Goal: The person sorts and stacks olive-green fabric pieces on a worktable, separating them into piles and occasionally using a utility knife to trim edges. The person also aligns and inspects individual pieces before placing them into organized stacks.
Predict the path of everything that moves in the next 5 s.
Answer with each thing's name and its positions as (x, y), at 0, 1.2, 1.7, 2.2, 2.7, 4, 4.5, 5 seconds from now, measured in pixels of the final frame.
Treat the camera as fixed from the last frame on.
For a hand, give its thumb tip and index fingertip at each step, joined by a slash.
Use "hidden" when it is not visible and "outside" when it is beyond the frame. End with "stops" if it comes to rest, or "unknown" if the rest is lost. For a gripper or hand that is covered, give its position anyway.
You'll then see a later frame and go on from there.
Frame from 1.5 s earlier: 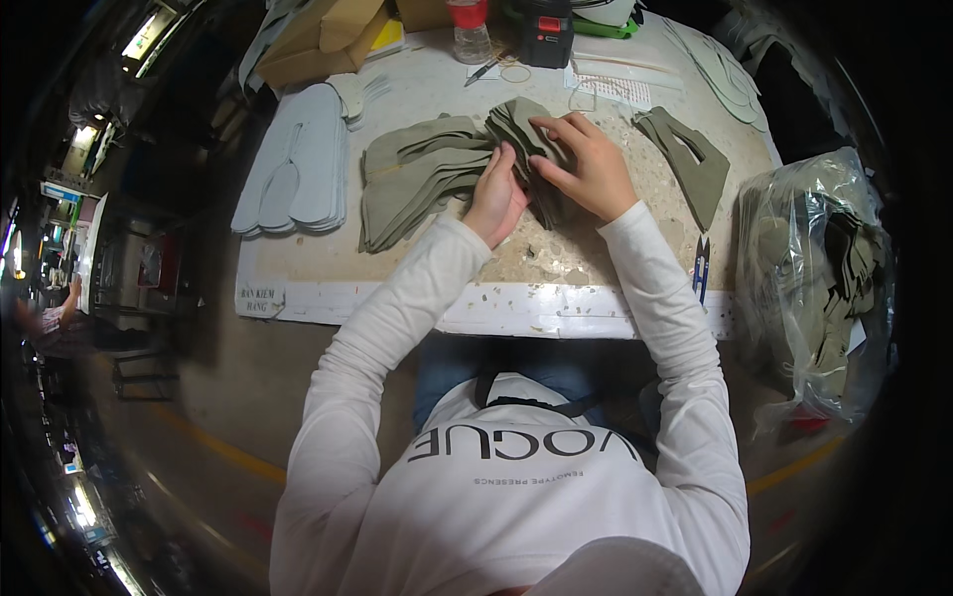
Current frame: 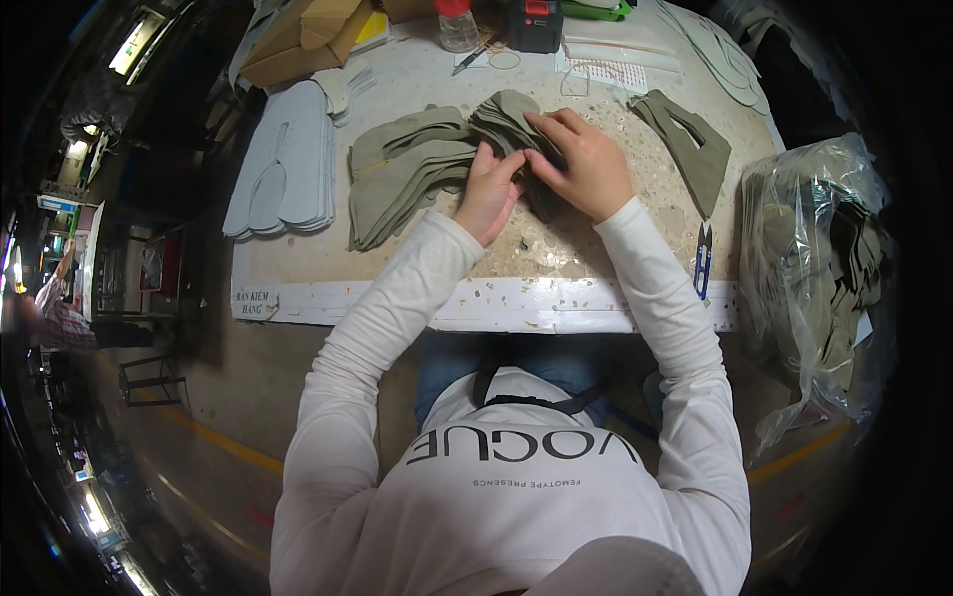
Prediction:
stack of short olive fabric pieces: (530, 137) (490, 58) (461, 98) stops
stack of short olive fabric pieces: (503, 128) (359, 99) (382, 97) (512, 37) (536, 84) stops
stack of long olive fabric pieces: (405, 164) (405, 164) (405, 164) (405, 164) (410, 157) (401, 188) (413, 184) (447, 232)
stack of long olive fabric pieces: (410, 191) (410, 191) (410, 191) (410, 191) (418, 182) (390, 207) (400, 201) (461, 261)
thin yellow rubber band: (378, 201) hidden hidden hidden hidden (405, 216) (448, 194) (488, 175)
left hand: (520, 149)/(513, 127) (320, 107)/(332, 85) (369, 99)/(375, 77) (462, 33)/(429, 5) (382, 185)/(349, 172) (431, 239)/(379, 176) (442, 221)/(415, 189) (444, 251)/(449, 219)
right hand: (532, 150)/(531, 120) (524, 49)/(513, 41) (484, 88)/(484, 58) (549, 81)/(549, 44) (540, 96)/(549, 74) (437, 234)/(410, 204) (424, 245)/(429, 235) (479, 142)/(481, 148)

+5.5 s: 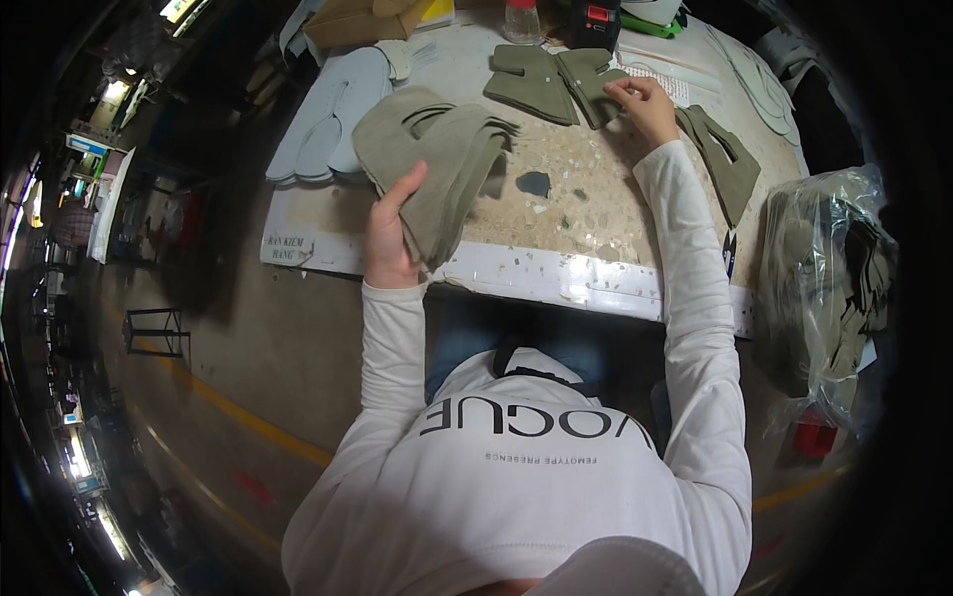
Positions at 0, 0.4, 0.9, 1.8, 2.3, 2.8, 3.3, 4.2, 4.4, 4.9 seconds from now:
stack of long olive fabric pieces: (432, 161) (457, 166) (460, 166) (477, 159) (479, 155) (483, 149) (547, 133) (386, 156) stops
stack of long olive fabric pieces: (447, 183) (462, 184) (464, 183) (471, 192) (471, 196) (475, 202) (464, 191) (263, 264) (297, 226) (505, 133)
left hand: (410, 170)/(431, 147) (455, 184)/(454, 166) (405, 175)/(441, 152) (435, 187)/(471, 162) (430, 188)/(472, 161) (436, 188)/(475, 163) (467, 183)/(453, 154) (240, 276)/(241, 252) (282, 230)/(285, 200) (474, 149)/(476, 123)
right hand: (606, 85)/(612, 88) (579, 46)/(581, 39) (589, 99)/(611, 114) (492, 203)/(480, 157) (497, 203)/(480, 181) (510, 196)/(488, 173) (557, 129)/(540, 98) (448, 175)/(438, 141) (458, 217)/(446, 202) (566, 83)/(525, 85)

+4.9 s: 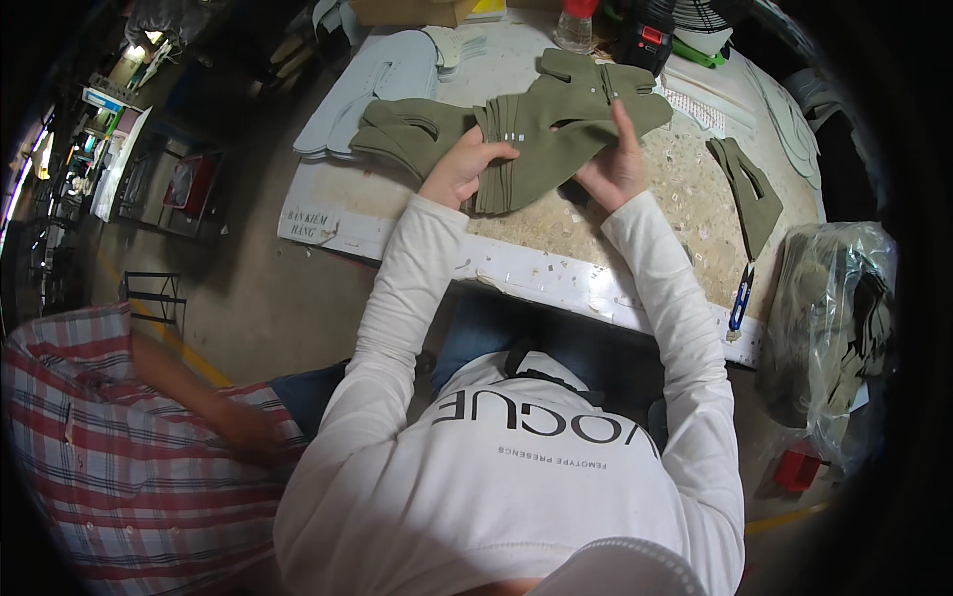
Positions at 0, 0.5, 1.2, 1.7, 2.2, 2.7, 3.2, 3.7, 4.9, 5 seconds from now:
long forked olive fabric piece: hidden hidden (587, 202) (641, 266) (633, 262) (639, 257) stops
left hand: (516, 149)/(520, 123) (504, 144)/(487, 120) (576, 201)/(569, 145) (608, 282)/(620, 232) (606, 307)/(615, 239) (607, 310)/(609, 230) (595, 311)/(624, 231) (602, 316)/(621, 230) (445, 194)/(440, 182) (438, 186)/(436, 176)
right hand: (619, 99)/(576, 94) (657, 163)/(652, 147) (624, 197)/(572, 179) (732, 257)/(717, 231) (641, 276)/(663, 237) (600, 295)/(621, 248) (598, 299)/(625, 258) (609, 294)/(627, 259) (581, 329)/(581, 278) (583, 336)/(586, 279)

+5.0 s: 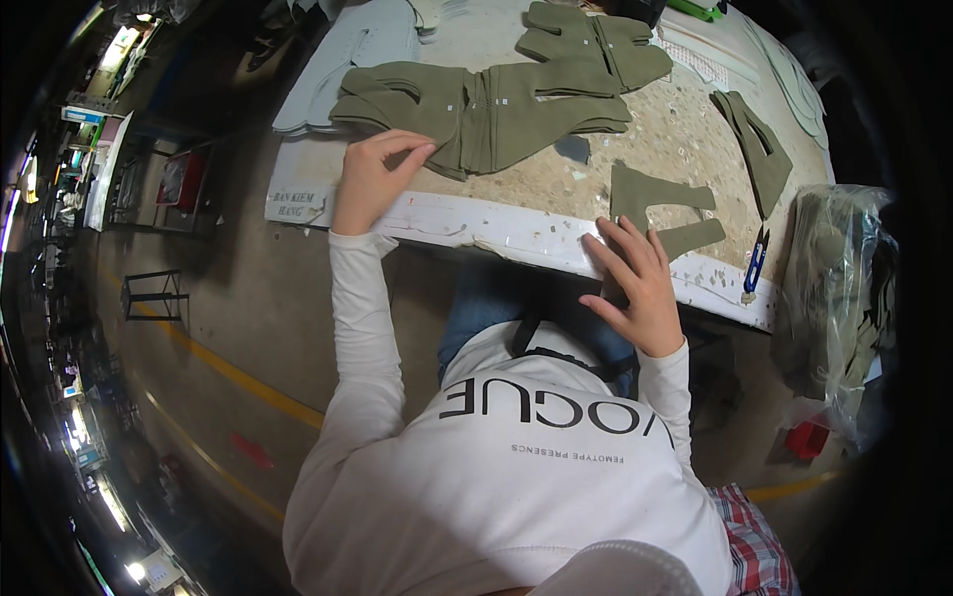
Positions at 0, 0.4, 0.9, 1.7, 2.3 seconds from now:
long forked olive fabric piece: (411, 107) (463, 76) (552, 196) (561, 210) (562, 211)
left hand: (426, 151)/(423, 141) (486, 102)/(487, 100) (570, 285)/(586, 294) (465, 196)/(453, 178) (566, 286)/(589, 267)
right hand: (592, 301)/(591, 240) (605, 284)/(612, 234) (595, 252)/(591, 230) (595, 282)/(596, 254) (635, 294)/(631, 265)

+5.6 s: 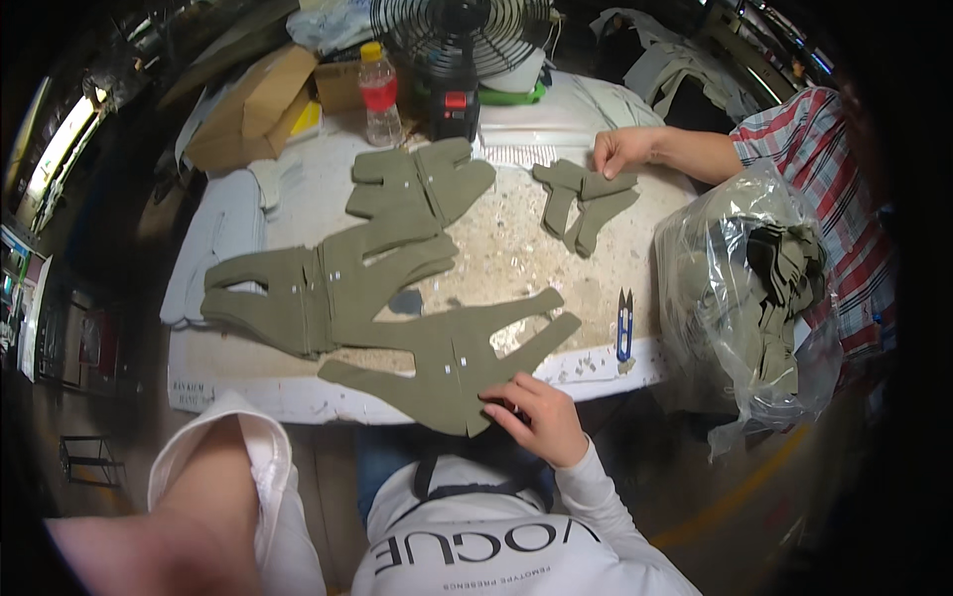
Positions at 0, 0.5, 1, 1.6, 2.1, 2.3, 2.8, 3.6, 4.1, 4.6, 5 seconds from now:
short notched olive fabric piece: hidden hidden hidden hidden hidden hidden (390, 181) (383, 183) (286, 186) (319, 348) (415, 361)
short notched olive fabric piece: hidden hidden hidden hidden hidden hidden (450, 175) (447, 165) (463, 164) (579, 295) (496, 346)
right hand: (488, 412)/(489, 397) (491, 407)/(489, 393) (492, 407)/(488, 392) (489, 405)/(488, 394) (500, 396)/(493, 378) (532, 359)/(523, 339) (490, 187)/(475, 179) (443, 206)/(447, 198) (479, 172)/(483, 160) (599, 290)/(595, 270) (510, 403)/(490, 385)

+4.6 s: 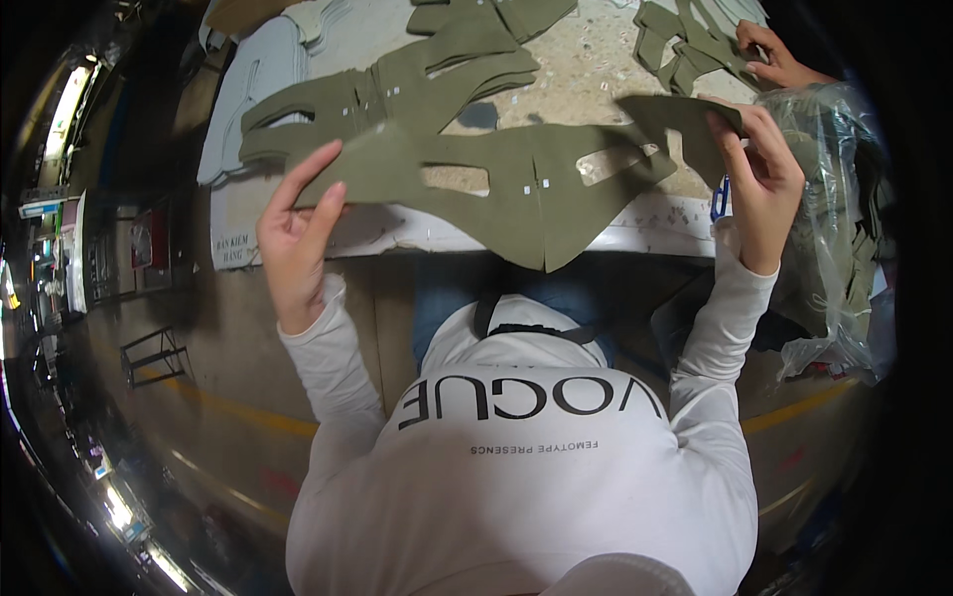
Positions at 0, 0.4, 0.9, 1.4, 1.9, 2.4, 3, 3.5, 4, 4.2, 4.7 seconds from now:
long forked olive fabric piece: (578, 176) (578, 176) (621, 162) (622, 161) (617, 174) (458, 183) (469, 195) (492, 190) stops
long forked olive fabric piece: (490, 183) (490, 183) (431, 179) (431, 174) (436, 177) (436, 177) (530, 204) (599, 183) (546, 168) (542, 190) (558, 185)
short notched olive fabric piece: (372, 167) (487, 184) (498, 195) (500, 195) (493, 160) (493, 160) (559, 194) (649, 179) (615, 159) (586, 183) (614, 182)
short notched olive fabric piece: (688, 127) (583, 174) (576, 184) (574, 187) (576, 184) (422, 193) (446, 204) hidden hidden hidden hidden
left hand: (344, 192)/(334, 154) (486, 222)/(468, 183) (500, 243)/(487, 200) (499, 242)/(494, 198) (528, 179)/(538, 162) (400, 211)/(406, 164) (435, 207)/(437, 160) (437, 190)/(432, 181) (423, 186)/(433, 184) (427, 186)/(431, 180) (450, 210)/(451, 169)
right hand: (706, 132)/(703, 107) (591, 244)/(573, 218) (587, 261)/(569, 236) (579, 270)/(559, 243) (586, 260)/(576, 231) (595, 208)/(586, 174) (603, 210)/(589, 168) (689, 184)/(684, 137) (665, 164)/(654, 99) (613, 176)/(602, 130) (651, 177)/(641, 140)

